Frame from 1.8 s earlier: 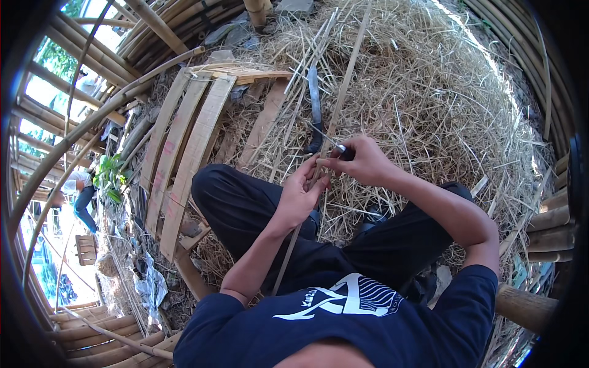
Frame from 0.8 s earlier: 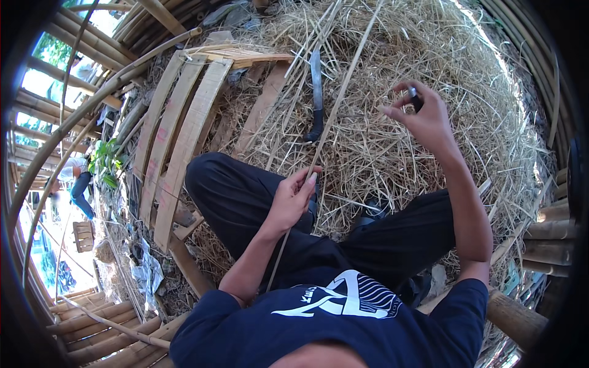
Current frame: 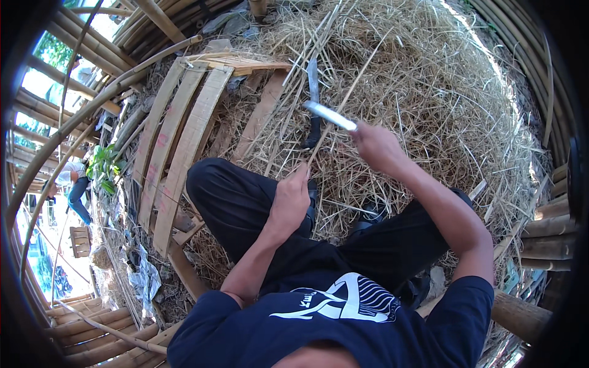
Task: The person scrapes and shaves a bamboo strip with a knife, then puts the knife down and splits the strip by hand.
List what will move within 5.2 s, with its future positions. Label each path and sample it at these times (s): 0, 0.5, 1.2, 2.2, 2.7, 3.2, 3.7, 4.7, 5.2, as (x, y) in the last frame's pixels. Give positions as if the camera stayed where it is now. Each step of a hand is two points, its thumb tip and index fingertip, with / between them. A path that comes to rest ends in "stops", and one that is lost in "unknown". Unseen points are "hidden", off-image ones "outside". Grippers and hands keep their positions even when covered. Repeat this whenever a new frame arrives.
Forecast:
small knife with black handle: (342, 121) (321, 155) (326, 150) (330, 151) (330, 156) (324, 161) (332, 148) stops
long thin bamboo strip: (313, 155) (307, 157) (311, 160) (310, 165) stops
left hand: (308, 175)/(309, 166) (304, 171)/(302, 175) (307, 178)/(307, 178) (307, 177)/(306, 178) (309, 181)/(309, 182) (303, 179)/(304, 177) (305, 183)/(305, 182) stops
right hand: (356, 130)/(364, 136) (333, 160)/(346, 160) (336, 153)/(349, 153) (337, 153)/(350, 151) (334, 161)/(351, 175) (331, 167)/(345, 172) (335, 155)/(351, 163) (338, 148)/(354, 153) (335, 155)/(354, 163)

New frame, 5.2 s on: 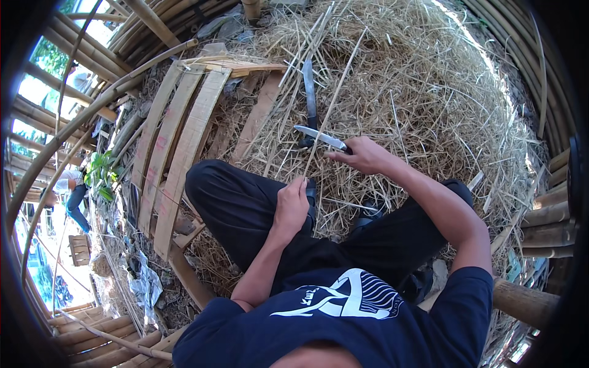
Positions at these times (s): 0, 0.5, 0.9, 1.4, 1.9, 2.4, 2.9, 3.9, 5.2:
small knife with black handle: (333, 142) (348, 148) (356, 156) (345, 121) (319, 168) (356, 120) (324, 151) (338, 142) (347, 112)
long thin bamboo strip: (308, 166) (327, 174) (333, 187) (329, 183) (313, 159) (323, 185) (312, 160) (319, 167) (315, 156)
left hand: (305, 182)/(305, 184) (321, 194)/(320, 195) (330, 199)/(330, 199) (323, 201)/(325, 201) (306, 183)/(308, 184) (312, 209)/(314, 207) (308, 183)/(314, 177) (307, 194)/(312, 200) (299, 203)/(304, 209)
right hand: (334, 152)/(353, 159) (363, 153)/(370, 151) (371, 153)/(374, 152) (351, 133)/(359, 137) (339, 177)/(345, 176) (369, 135)/(372, 137) (309, 154)/(322, 167) (350, 143)/(352, 146) (327, 120)/(332, 138)

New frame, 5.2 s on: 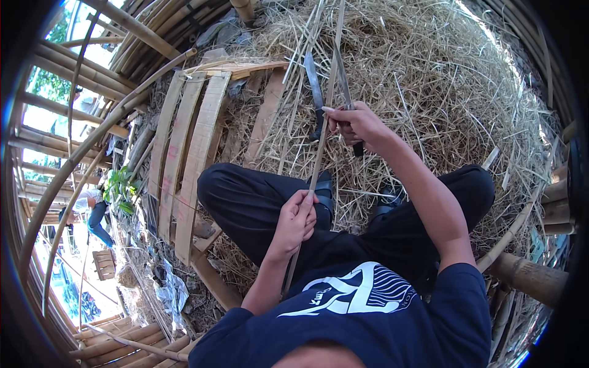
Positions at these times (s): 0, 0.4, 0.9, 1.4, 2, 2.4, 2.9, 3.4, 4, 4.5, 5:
small knife with black handle: (348, 99) (407, 63) (370, 87) (331, 125) (327, 154) (343, 130) (326, 149) (329, 155) (360, 117) (419, 83) (327, 146)
long thin bamboo strip: (321, 147) (327, 151) (336, 155) (317, 145) (323, 143) (334, 161) (315, 145) (320, 147) (324, 169) (300, 156) (311, 152)
left hand: (311, 196)/(317, 202) (309, 213)/(315, 219) (316, 196)/(325, 199) (314, 160)/(326, 162) (320, 161)/(326, 162) (330, 180)/(337, 185) (311, 161)/(322, 163) (317, 160)/(325, 167) (315, 200)/(322, 207) (291, 220)/(301, 221) (311, 162)/(311, 164)
right hand: (329, 110)/(337, 128) (393, 76)/(412, 77) (347, 96)/(353, 103) (344, 139)/(355, 143) (344, 163)/(351, 160) (354, 140)/(362, 138) (341, 154)/(348, 155) (343, 155)/(348, 155) (371, 120)/(376, 119) (402, 93)/(407, 98) (345, 155)/(350, 152)

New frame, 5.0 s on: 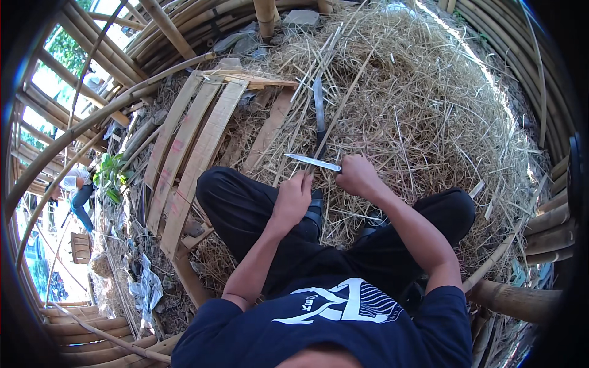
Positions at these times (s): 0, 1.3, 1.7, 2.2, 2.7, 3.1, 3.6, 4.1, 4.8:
small knife with black handle: (325, 165) (354, 155) (412, 116) (350, 121) (329, 158) (338, 151) (406, 116) (334, 143) (327, 169)
long thin bamboo strip: (311, 167) (319, 191) (307, 216) (311, 170) (322, 159) (322, 163) (331, 192) (301, 173) (303, 181)
left hand: (310, 176)/(309, 178) (313, 207)/(312, 209) (295, 254)/(296, 257) (310, 185)/(316, 187) (325, 162)/(325, 166) (327, 165)/(329, 167) (303, 246)/(308, 247) (299, 188)/(299, 183) (304, 185)/(301, 184)
right hand: (341, 175)/(346, 173) (358, 158)/(361, 158) (405, 126)/(410, 131) (361, 132)/(368, 135) (346, 164)/(352, 165) (352, 148)/(356, 150) (399, 126)/(403, 126) (351, 153)/(353, 153) (337, 167)/(342, 168)

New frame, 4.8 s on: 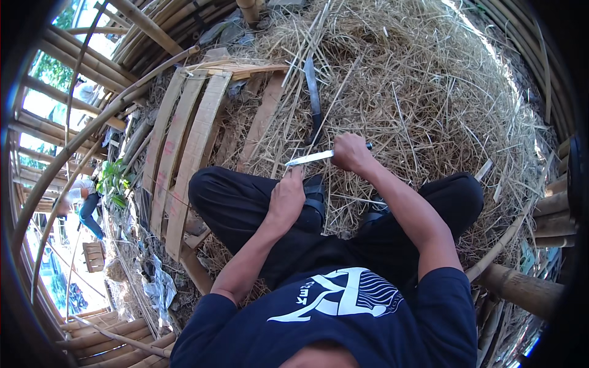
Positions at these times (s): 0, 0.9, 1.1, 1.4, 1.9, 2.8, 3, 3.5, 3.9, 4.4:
small knife with black handle: (325, 155) (330, 97) (331, 135) (336, 140) (406, 92) (401, 100) (381, 92) (309, 152) (353, 102) (304, 158)
long thin bamboo strip: (299, 170) (303, 159) (310, 151) (320, 151) (324, 180) (326, 187) (302, 164) (303, 149) (322, 170) (295, 160)
left hand: (300, 175)/(298, 173) (302, 174)/(308, 170) (311, 161)/(313, 159) (321, 161)/(320, 154) (305, 225)/(308, 220) (309, 232)/(311, 217) (293, 212)/(300, 201) (300, 163)/(309, 166) (312, 194)/(319, 199) (297, 173)/(303, 169)
right hand: (335, 152)/(341, 153) (340, 109)/(359, 120) (350, 144)/(358, 145) (350, 140)/(356, 141) (408, 102)/(412, 104) (391, 100)/(397, 104) (374, 97)/(380, 103) (330, 160)/(335, 159) (366, 118)/(371, 118) (326, 162)/(330, 161)

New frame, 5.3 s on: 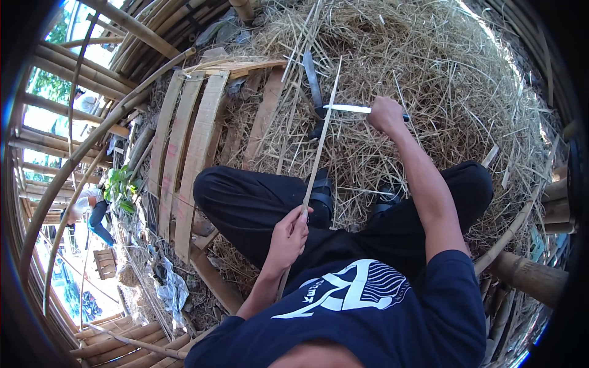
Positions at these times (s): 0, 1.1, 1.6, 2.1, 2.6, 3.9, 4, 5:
small knife with black handle: (363, 109) (356, 105) (390, 76) (307, 141) (363, 109) (394, 92) (351, 101) (357, 78)
long thin bamboo strip: (313, 177) (316, 169) (303, 165) (296, 145) (311, 181) (278, 170) (281, 166) (312, 153)
left hand: (306, 220)/(314, 216) (310, 198)/(318, 197) (291, 237)/(298, 231) (297, 162)/(296, 151) (301, 227)/(304, 218) (283, 217)/(292, 213) (280, 202)/(289, 199) (291, 225)/(296, 215)
right hand: (379, 110)/(382, 110) (365, 117)/(370, 116) (387, 87)/(393, 93) (326, 146)/(331, 146) (372, 113)/(379, 115) (381, 95)/(387, 104) (339, 98)/(350, 113) (334, 77)/(330, 95)

